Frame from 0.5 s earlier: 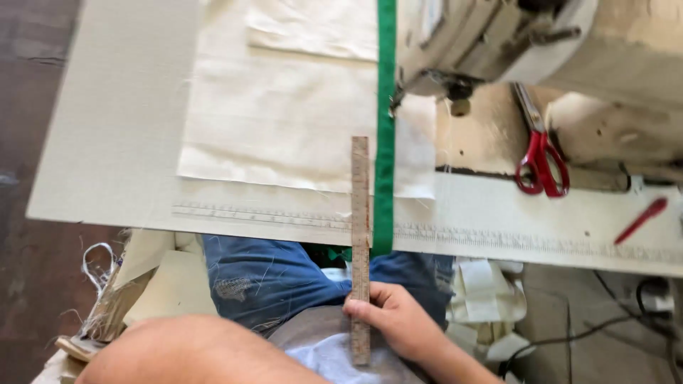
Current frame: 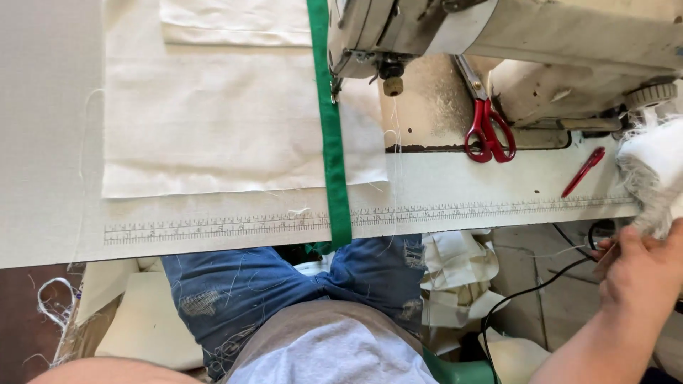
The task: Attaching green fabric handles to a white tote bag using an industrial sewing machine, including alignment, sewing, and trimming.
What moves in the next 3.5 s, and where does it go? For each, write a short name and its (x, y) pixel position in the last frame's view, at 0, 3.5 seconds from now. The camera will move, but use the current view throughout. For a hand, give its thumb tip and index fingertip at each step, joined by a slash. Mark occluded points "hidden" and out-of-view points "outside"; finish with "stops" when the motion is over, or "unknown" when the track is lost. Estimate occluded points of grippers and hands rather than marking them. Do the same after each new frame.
metal ruler: (609, 257) (579, 170)
right hand: (636, 230)/(680, 214) (329, 249)/(337, 204)

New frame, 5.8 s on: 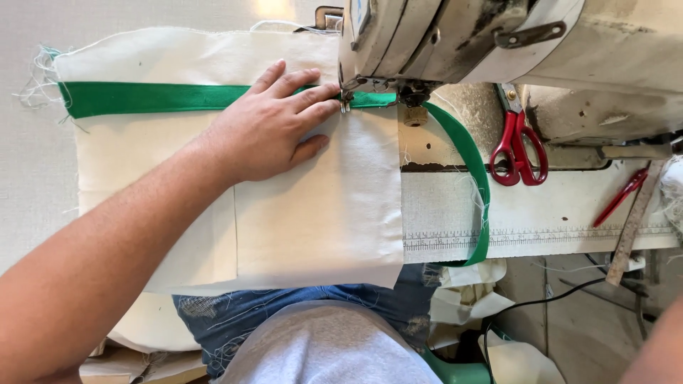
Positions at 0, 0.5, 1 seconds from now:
white tote bag panel: (235, 165) (237, 167) (248, 186)
left hand: (326, 141)/(337, 103) (327, 139)/(338, 102) (242, 103)/(244, 40)

